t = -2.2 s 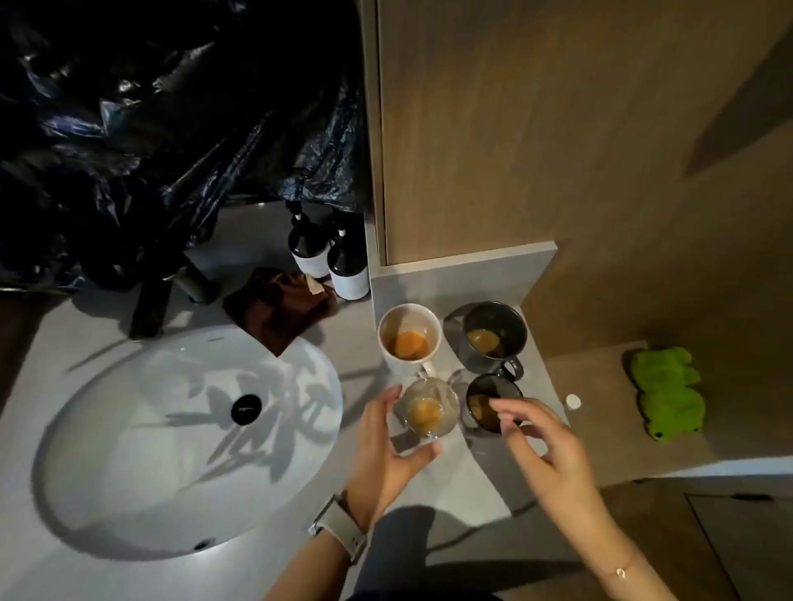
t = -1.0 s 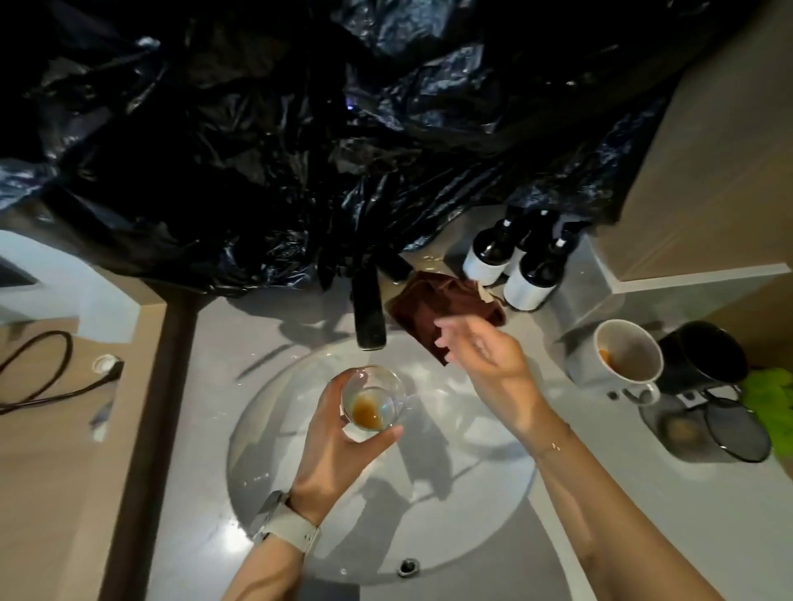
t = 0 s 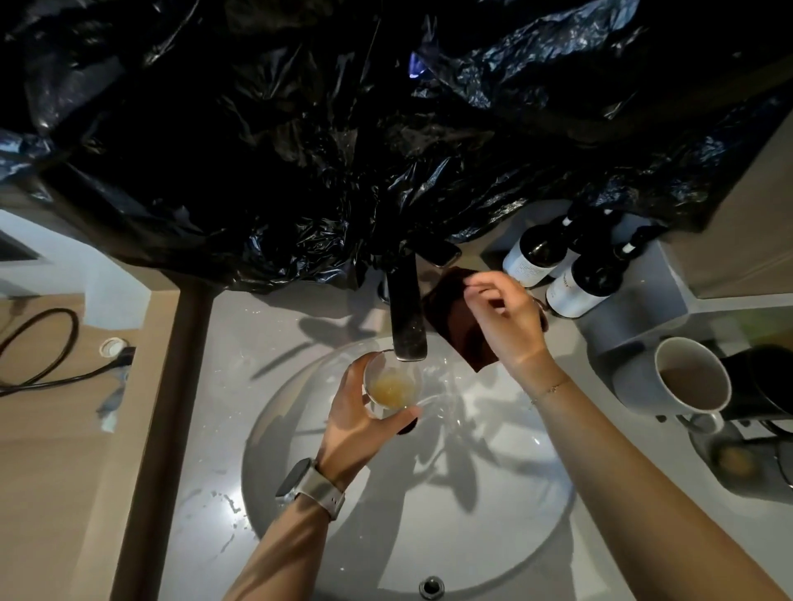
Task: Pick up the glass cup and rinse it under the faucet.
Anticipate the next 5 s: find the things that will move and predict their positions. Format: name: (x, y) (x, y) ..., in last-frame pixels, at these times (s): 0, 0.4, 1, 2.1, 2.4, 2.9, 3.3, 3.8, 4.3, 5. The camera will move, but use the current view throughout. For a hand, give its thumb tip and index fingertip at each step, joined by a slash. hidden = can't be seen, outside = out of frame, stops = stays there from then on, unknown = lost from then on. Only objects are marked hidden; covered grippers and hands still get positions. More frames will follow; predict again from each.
clear glass cup: (393, 383) (392, 384) (396, 406) (400, 390) (396, 392) (404, 401) (388, 408) (395, 403) (396, 401) (388, 400)
brown cloth: (463, 316) (474, 315) (530, 396) (514, 426) (512, 429) (455, 389) (422, 399) (420, 398) (419, 397) (410, 399)
left hand: (418, 411)/(385, 355) (416, 410)/(386, 354) (416, 432)/(395, 385) (391, 367)/(411, 376) (377, 360)/(404, 371) (393, 370)/(402, 392) (386, 356)/(398, 384) (387, 354)/(404, 379) (371, 361)/(392, 380) (364, 353)/(388, 384)
right hand: (471, 288)/(464, 285) (467, 328)/(469, 318) (569, 365)/(532, 358) (524, 424)/(514, 386) (530, 406)/(512, 395) (460, 399)/(447, 397) (413, 411)/(429, 382) (400, 413)/(392, 394) (392, 413)/(390, 397) (380, 428)/(380, 405)

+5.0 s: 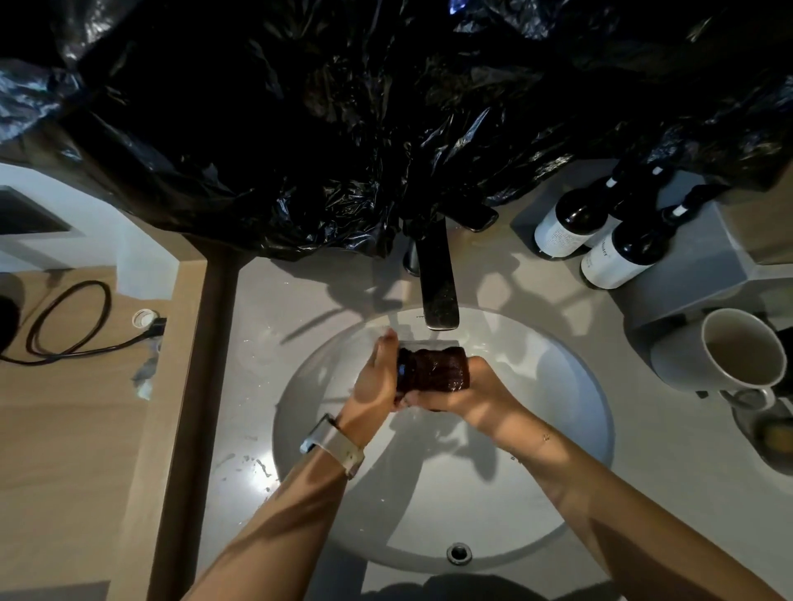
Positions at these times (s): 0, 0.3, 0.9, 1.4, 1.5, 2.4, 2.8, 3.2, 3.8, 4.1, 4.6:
brown cloth: (439, 371) (448, 359) (436, 361) (441, 365) (445, 372) (441, 372) (433, 369) (433, 373) (442, 371) (492, 360) (459, 354)
left hand: (391, 323)/(415, 356) (397, 317)/(427, 344) (397, 326)/(419, 357) (396, 328)/(412, 352) (407, 340)/(412, 352) (400, 339)/(412, 350) (394, 335)/(405, 343) (396, 342)/(406, 351) (402, 339)/(411, 348) (381, 336)/(400, 348) (397, 328)/(410, 342)
right hand: (409, 398)/(408, 375) (423, 371)/(415, 358) (408, 387)/(408, 367) (413, 365)/(411, 359) (419, 350)/(412, 352) (415, 359)/(412, 363) (405, 349)/(403, 350) (405, 350)/(399, 353) (427, 338)/(420, 352) (485, 354)/(478, 346) (463, 338)/(438, 340)

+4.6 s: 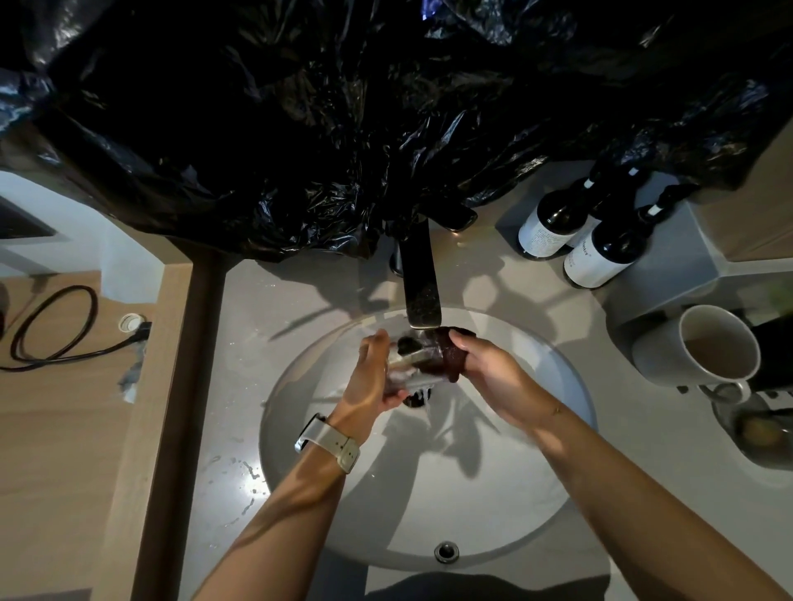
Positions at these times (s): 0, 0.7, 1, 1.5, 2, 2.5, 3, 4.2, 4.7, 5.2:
clear glass cup: (414, 362) (397, 358) (415, 360) (417, 367) (406, 365) (410, 363) (416, 359) (402, 366) (396, 368) (412, 364)
brown cloth: (444, 353) (469, 361) (476, 348) (437, 388) (424, 357) (436, 396) (440, 400) (440, 398) (442, 396) (425, 352)
left hand: (383, 329)/(397, 342) (367, 331)/(393, 341) (388, 336)/(413, 348) (396, 332)/(420, 353) (389, 332)/(404, 358) (386, 329)/(408, 351) (384, 323)/(408, 344) (394, 319)/(413, 358) (390, 333)/(402, 367) (406, 336)/(419, 378)
right hand: (447, 337)/(423, 340) (489, 333)/(460, 334) (477, 343)/(463, 330) (426, 378)/(424, 342) (402, 350)/(403, 340) (400, 368)/(396, 353) (397, 370)/(403, 374) (394, 362)/(399, 360) (396, 359)/(407, 360) (409, 356)/(426, 355)

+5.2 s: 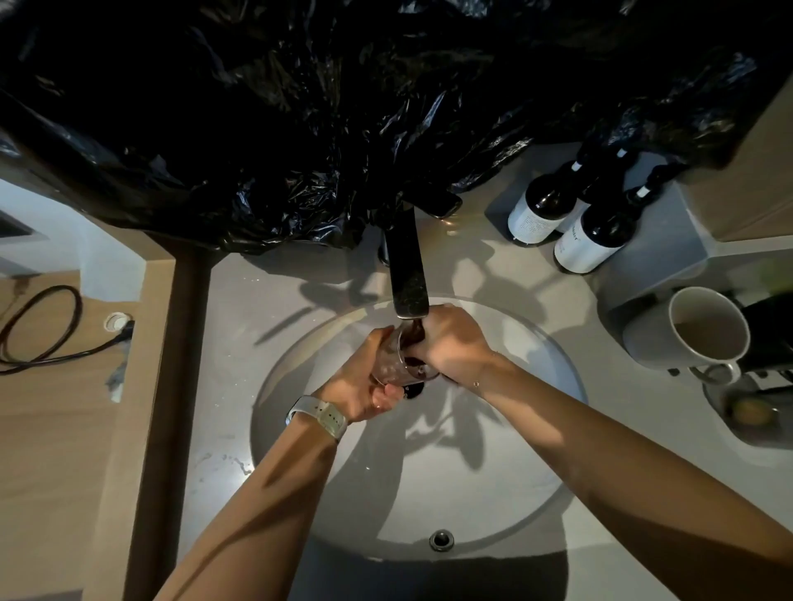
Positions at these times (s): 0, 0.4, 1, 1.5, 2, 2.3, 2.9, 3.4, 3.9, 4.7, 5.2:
clear glass cup: (403, 354) (391, 356) (391, 375) (407, 355) (399, 362) (404, 379) (388, 370) (413, 359) (411, 377) (391, 352) (401, 362)
brown cloth: (415, 342) (425, 392) (440, 388) (456, 338) (419, 372) (417, 354) (410, 357) (444, 374) (421, 351) (436, 376) (434, 376)
left hand: (396, 327)/(409, 368) (382, 331)/(398, 359) (388, 340)/(395, 338) (397, 308)/(425, 340) (385, 309)/(414, 339) (383, 335)/(421, 362) (363, 323)/(399, 341) (389, 317)/(404, 337) (393, 331)/(430, 348) (363, 315)/(396, 330) (390, 325)/(398, 330)
right hand: (399, 347)/(416, 345) (394, 358)/(407, 356) (414, 366)/(417, 363) (451, 327)/(441, 316) (408, 369)/(408, 349) (406, 347)/(408, 333) (397, 346)/(395, 331) (441, 357)/(438, 350) (407, 342)/(412, 332) (430, 350)/(439, 356) (433, 342)/(437, 358)

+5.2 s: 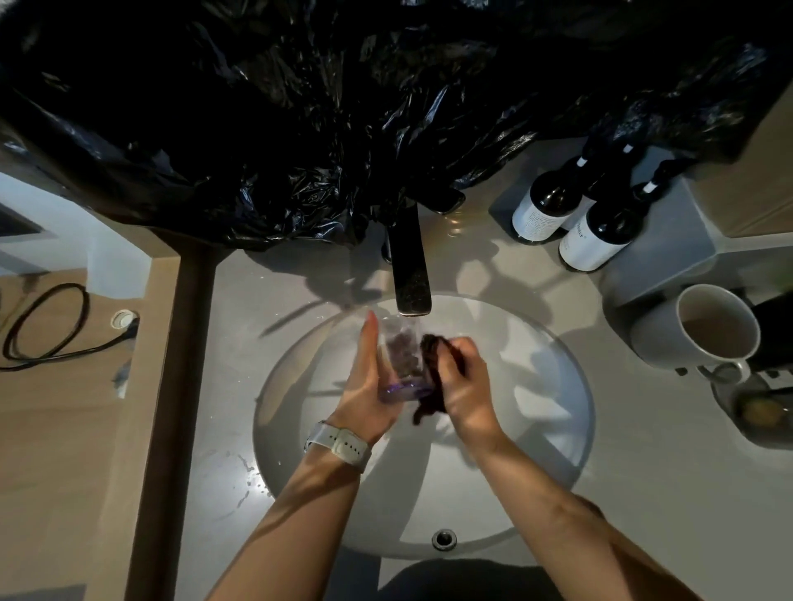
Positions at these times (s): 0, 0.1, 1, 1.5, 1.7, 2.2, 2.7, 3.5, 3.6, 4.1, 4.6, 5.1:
clear glass cup: (403, 359) (399, 356) (417, 362) (412, 343) (413, 353) (404, 349) (398, 363) (397, 368) (401, 360) (391, 359) (397, 351) (414, 349)
brown cloth: (436, 374) (426, 387) (452, 370) (452, 381) (462, 381) (494, 396) (430, 361) (428, 358) (435, 350) (436, 370) (440, 389) (436, 399)
left hand: (391, 323)/(400, 328) (386, 308)/(418, 332) (434, 346)/(396, 319) (440, 360)/(410, 309) (428, 334)/(398, 315) (391, 330)/(418, 356) (385, 345)/(409, 356) (384, 344)/(397, 362) (384, 338)/(397, 354) (370, 334)/(383, 348) (378, 322)/(383, 330) (430, 362)/(393, 324)
right hand: (436, 340)/(439, 356) (432, 351)/(436, 365) (444, 328)/(448, 349) (469, 351)/(463, 367) (464, 355)/(487, 380) (503, 362)/(485, 375) (419, 356)/(414, 345) (421, 355)/(419, 343) (426, 336)/(423, 328) (428, 346)/(430, 353) (427, 345)/(426, 344) (456, 347)/(416, 352)

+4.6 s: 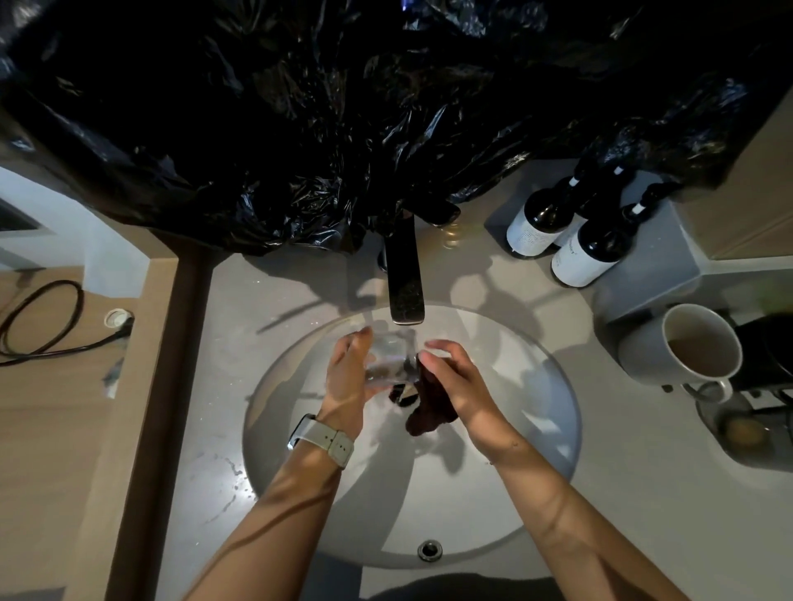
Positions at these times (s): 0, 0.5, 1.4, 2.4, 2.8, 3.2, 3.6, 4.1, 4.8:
clear glass cup: (390, 359) (408, 359) (403, 357) (385, 370) (403, 376) (398, 362) (393, 362) (401, 355) (408, 361)
brown cloth: (431, 399) (427, 409) (455, 377) (485, 402) (450, 359) (414, 354) (403, 358) (412, 357) (416, 361)
left hand: (372, 331)/(377, 338) (423, 372)/(388, 333) (361, 319)/(372, 310) (384, 338)/(363, 348) (384, 350)/(390, 371) (379, 338)/(396, 353) (378, 334)/(398, 352) (370, 317)/(374, 333) (381, 329)/(383, 339)
right hand: (420, 355)/(419, 353) (449, 357)/(409, 361) (434, 353)/(444, 368) (497, 377)/(472, 387) (461, 354)/(446, 336) (414, 361)/(403, 350) (412, 365)/(389, 354) (393, 390)/(385, 357) (401, 350)/(392, 350)

